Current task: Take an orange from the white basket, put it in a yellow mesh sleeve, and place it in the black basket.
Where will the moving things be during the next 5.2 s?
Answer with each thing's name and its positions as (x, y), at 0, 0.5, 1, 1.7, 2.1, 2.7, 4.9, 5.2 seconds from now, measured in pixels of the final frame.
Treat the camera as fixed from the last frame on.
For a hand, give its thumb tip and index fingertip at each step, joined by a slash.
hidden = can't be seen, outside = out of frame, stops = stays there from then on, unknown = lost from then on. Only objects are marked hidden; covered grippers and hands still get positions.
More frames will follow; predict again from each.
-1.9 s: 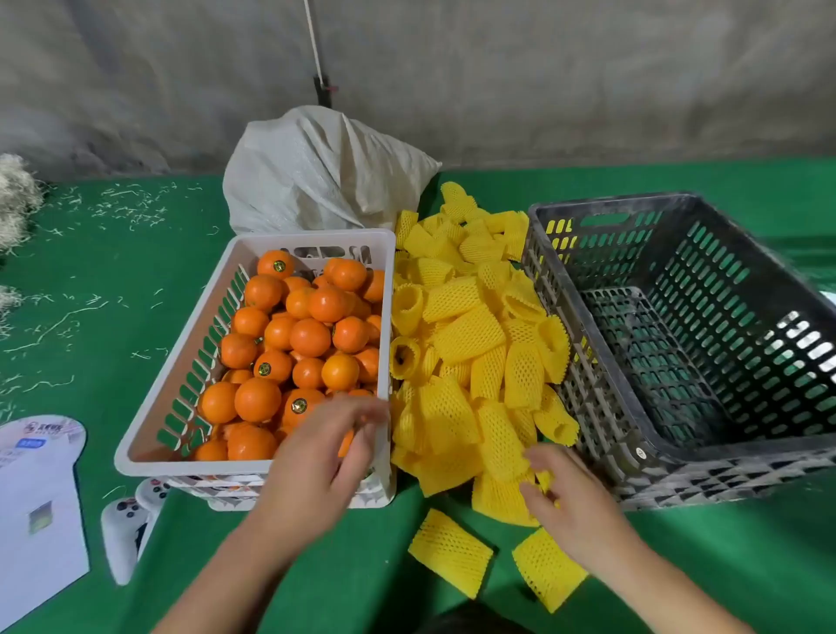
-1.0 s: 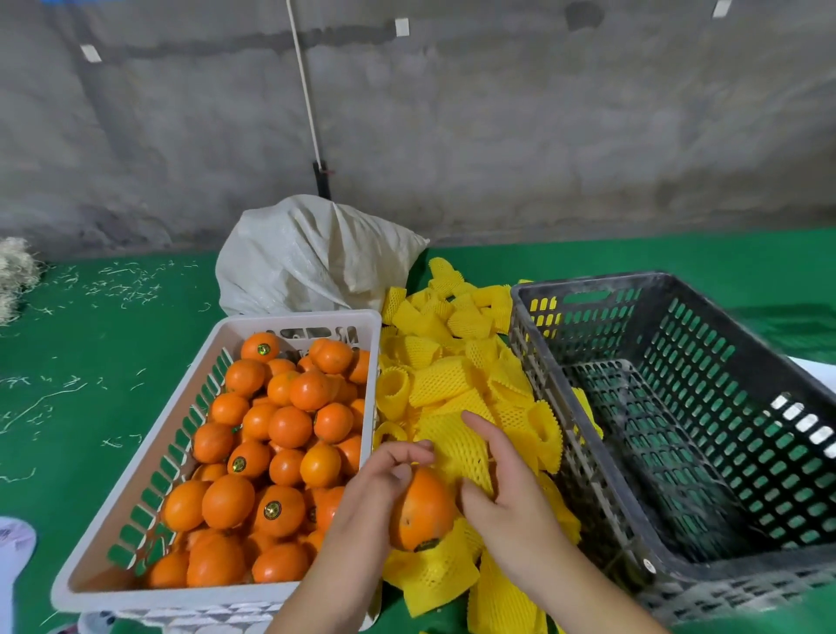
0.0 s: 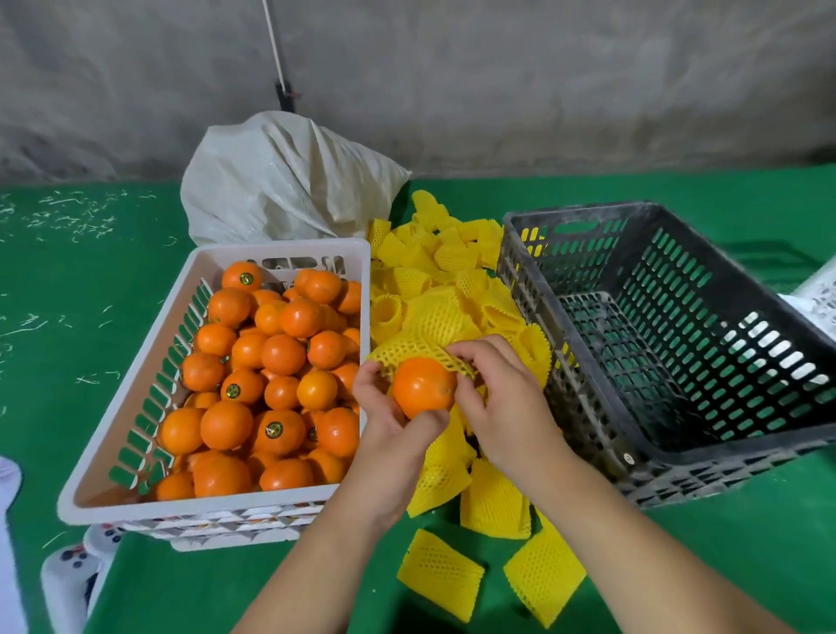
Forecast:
orange: (423, 387) (423, 390) (414, 377) (428, 376) (416, 364) (490, 358) (614, 367) (614, 367)
yellow mesh sleeve: (425, 350) (420, 353) (428, 349) (433, 353) (425, 351) (487, 351) (617, 370) (617, 370)
orange: (338, 431) (338, 431) (338, 431) (338, 431) (338, 431) (338, 431) (436, 343) (437, 341)
left hand: (453, 412)/(393, 351) (434, 371)/(421, 351) (436, 373)/(410, 347) (445, 390)/(410, 356) (439, 376)/(398, 349) (437, 383)/(444, 345) (457, 363)/(429, 325) (457, 361)/(431, 320)
right hand: (463, 375)/(450, 350) (460, 371)/(451, 345) (453, 390)/(451, 367) (468, 395)/(466, 353) (446, 423)/(451, 402) (477, 368)/(500, 317) (565, 346)/(565, 335) (562, 329)/(578, 305)

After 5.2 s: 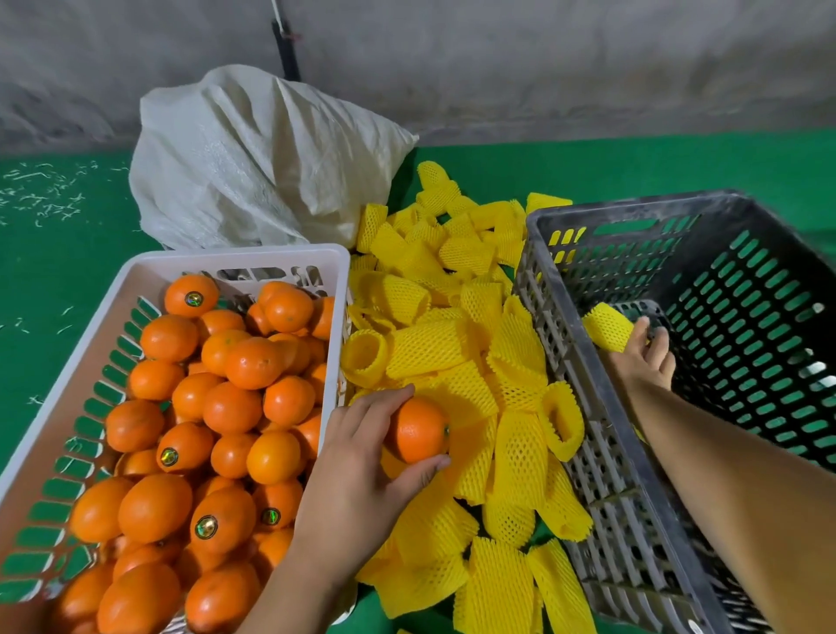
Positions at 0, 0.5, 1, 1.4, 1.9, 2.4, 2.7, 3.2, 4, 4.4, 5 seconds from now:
orange: (418, 430) (418, 425) (411, 478) (367, 505) (372, 514) (385, 490) (342, 497) (344, 473) (580, 365) (650, 350) (650, 350)
yellow mesh sleeve: (609, 328) (594, 300) (423, 378) (411, 420) (426, 429) (386, 437) (343, 478) (349, 459) (574, 349) (648, 347) (648, 347)
orange: (276, 457) (276, 457) (276, 457) (276, 457) (276, 457) (276, 457) (276, 457) (276, 457) (276, 457) (267, 458) (252, 459)
left hand: (446, 462)/(414, 386) (445, 457)/(412, 383) (401, 526)/(407, 427) (331, 544)/(381, 480) (337, 572)/(375, 487) (407, 579)/(381, 474) (388, 548)/(327, 494) (361, 544)/(315, 451) (427, 504)/(408, 427) (333, 488)/(306, 404) (284, 475)/(239, 422)
right hand: (596, 359)/(619, 326) (606, 323)/(597, 294) (463, 419)/(455, 347) (422, 467)/(433, 464) (412, 485)/(413, 459) (426, 525)/(404, 500) (367, 617)/(344, 573) (396, 589)/(374, 567) (558, 419)/(632, 340) (532, 389)/(562, 310) (555, 414)/(521, 350)

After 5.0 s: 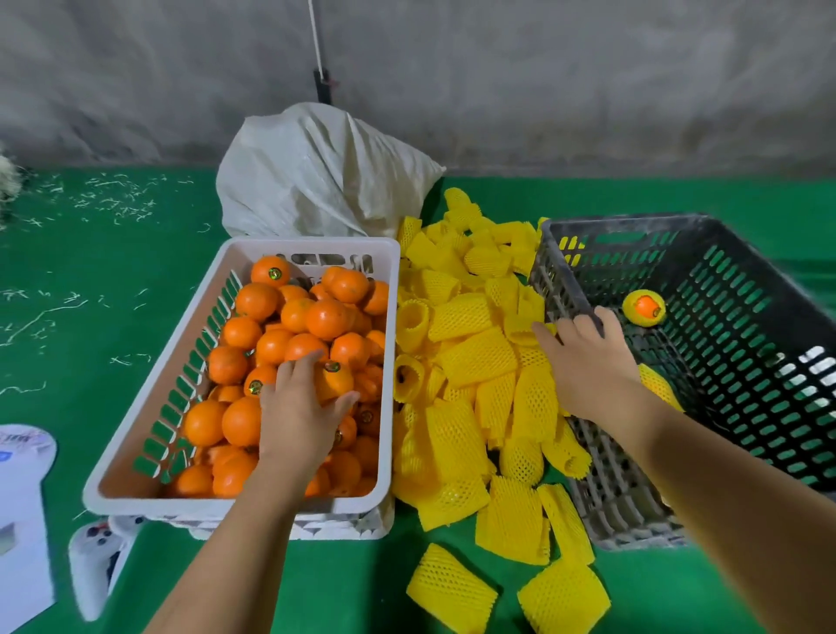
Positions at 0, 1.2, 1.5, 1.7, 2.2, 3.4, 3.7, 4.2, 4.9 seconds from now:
orange: (332, 382) (411, 408) (426, 408) (425, 402) (441, 395) (524, 387) (662, 330) (610, 325) (610, 325)
yellow mesh sleeve: (534, 403) (441, 373) (437, 366) (450, 367) (441, 368) (530, 377) (669, 325) (618, 325) (618, 325)
left hand: (357, 393)/(324, 354) (440, 406)/(412, 363) (438, 432)/(422, 371) (445, 411)/(423, 373) (443, 414)/(423, 365) (494, 413)/(502, 390) (395, 395)/(386, 383) (378, 415)/(374, 417) (353, 450)/(347, 418)
right hand: (563, 364)/(538, 314) (435, 402)/(427, 387) (455, 398)/(442, 377) (450, 396)/(435, 382) (467, 394)/(452, 359) (507, 393)/(531, 347) (643, 311)/(691, 313) (540, 398)/(535, 358) (536, 377)/(542, 367)

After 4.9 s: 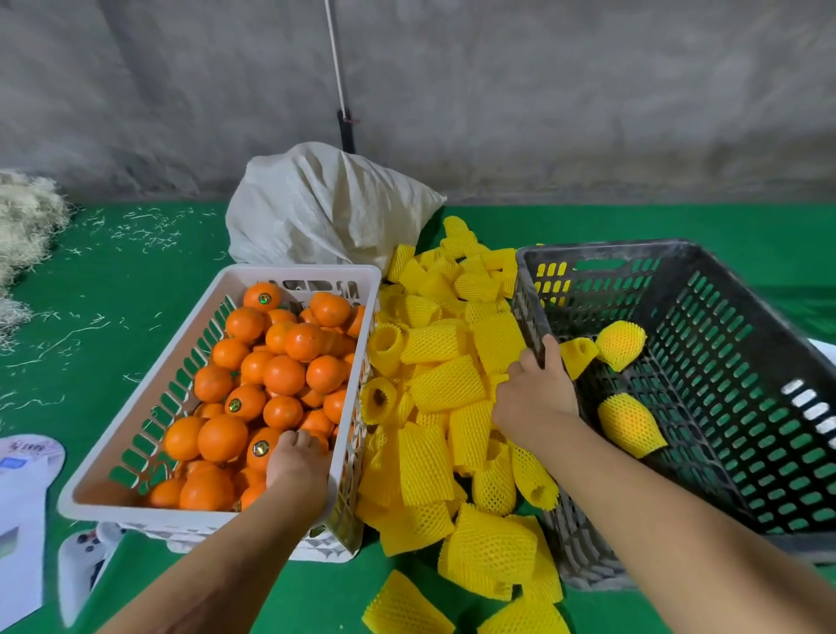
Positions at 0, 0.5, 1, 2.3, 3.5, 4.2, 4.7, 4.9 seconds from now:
orange: hidden hidden (322, 440) (371, 403) (378, 412) (352, 406) (398, 416) (548, 332)
yellow mesh sleeve: hidden (485, 362) (505, 335) (411, 370) (385, 388) (365, 395) (408, 406) (549, 326)
left hand: (318, 470)/(317, 438) (317, 477)/(335, 431) (322, 494)/(344, 459) (389, 417)/(389, 391) (393, 424)/(382, 383) (383, 417)/(354, 368) (402, 434)/(385, 380) (355, 417)/(349, 383)
right hand: (500, 402)/(511, 393) (496, 381)/(485, 370) (520, 346)/(514, 335) (412, 386)/(410, 373) (421, 410)/(412, 385) (390, 429)/(404, 395) (366, 438)/(419, 368) (501, 349)/(587, 299)

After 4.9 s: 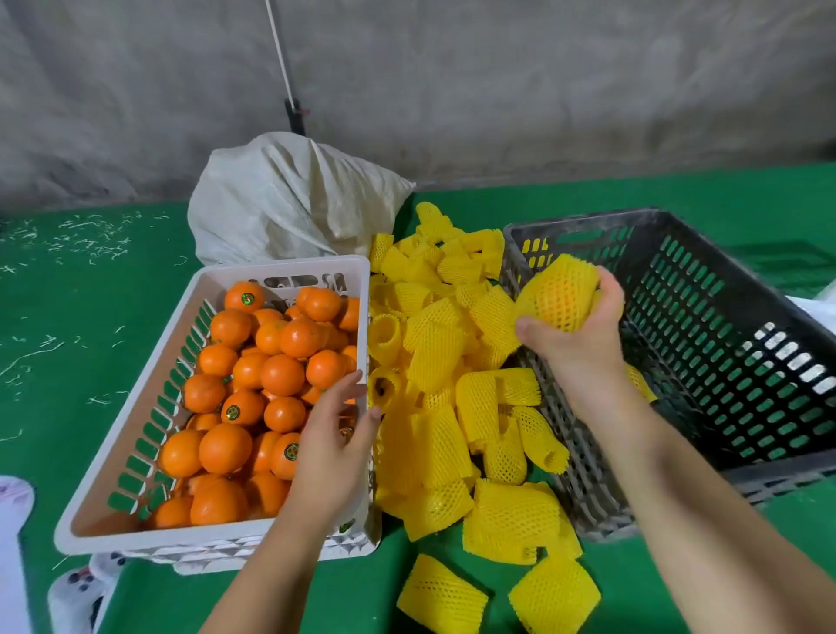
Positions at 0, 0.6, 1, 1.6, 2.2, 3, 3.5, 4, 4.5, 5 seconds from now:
orange: (559, 301) hidden hidden (651, 437) stops
yellow mesh sleeve: (558, 295) hidden hidden (648, 431) stops
orange: hidden (348, 437) (335, 384) (386, 364) (408, 425) (403, 406) (394, 401) (394, 406) (387, 401) (448, 419)
yellow mesh sleeve: (436, 357) (436, 357) (436, 357) (413, 347) (421, 379) (399, 369) (393, 372) (396, 375) (389, 387) (449, 409)
left hand: (374, 406)/(362, 374) (339, 445)/(345, 405) (351, 391)/(315, 363) (399, 378)/(378, 355) (415, 416)/(423, 394) (392, 401)/(390, 370) (405, 405)/(381, 380) (408, 402)/(385, 371) (403, 413)/(368, 371) (413, 420)/(408, 386)
right hand: (515, 322)/(591, 266) (535, 348)/(546, 285) (522, 365)/(511, 344) (436, 368)/(425, 357) (430, 392)/(426, 383) (412, 415)/(406, 383) (417, 411)/(403, 394) (432, 400)/(417, 373) (423, 427)/(414, 411) (433, 399)/(480, 357)

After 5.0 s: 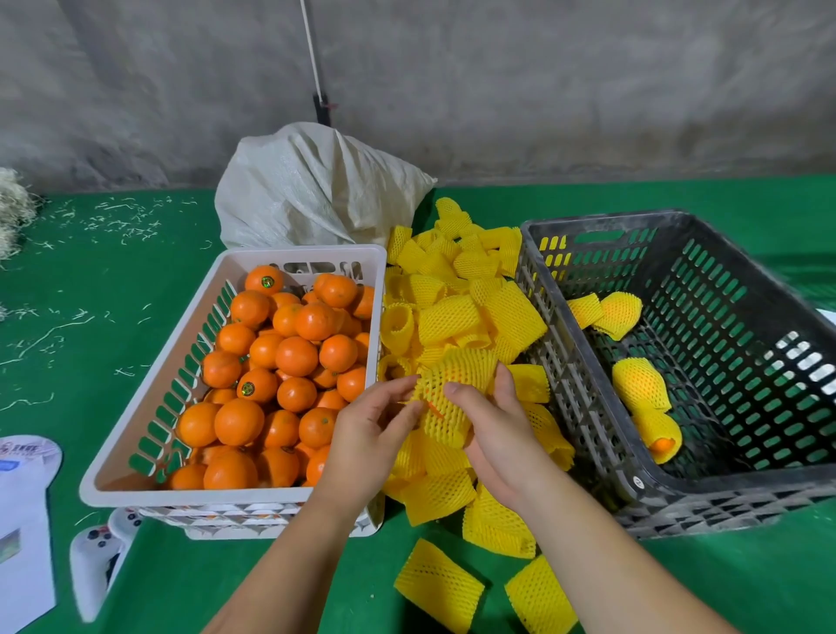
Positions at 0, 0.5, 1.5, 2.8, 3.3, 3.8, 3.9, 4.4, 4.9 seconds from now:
orange: (451, 397) (429, 392) (421, 383) (604, 284) stops
yellow mesh sleeve: (453, 391) (431, 382) (417, 379) (606, 283) stops
orange: hidden hidden hidden (316, 420) (338, 359) (420, 376) (418, 378) (424, 390) (419, 385)
yellow mesh sleeve: (485, 400) (485, 400) (485, 400) (485, 400) (476, 399) (480, 362) (462, 360) (442, 361) (431, 355)
left hand: (419, 404)/(416, 371) (403, 400)/(402, 379) (409, 387)/(413, 370) (338, 434)/(322, 406) (360, 361)/(321, 337) (429, 378)/(413, 351) (426, 375)/(414, 352) (423, 384)/(427, 370) (447, 397)/(414, 348)
right hand: (439, 383)/(489, 347) (415, 387)/(446, 360) (426, 410)/(434, 341) (542, 358)/(528, 333) (494, 403)/(481, 389) (480, 348)/(472, 341) (458, 351)/(460, 346) (443, 361)/(443, 347) (445, 366)/(441, 357)

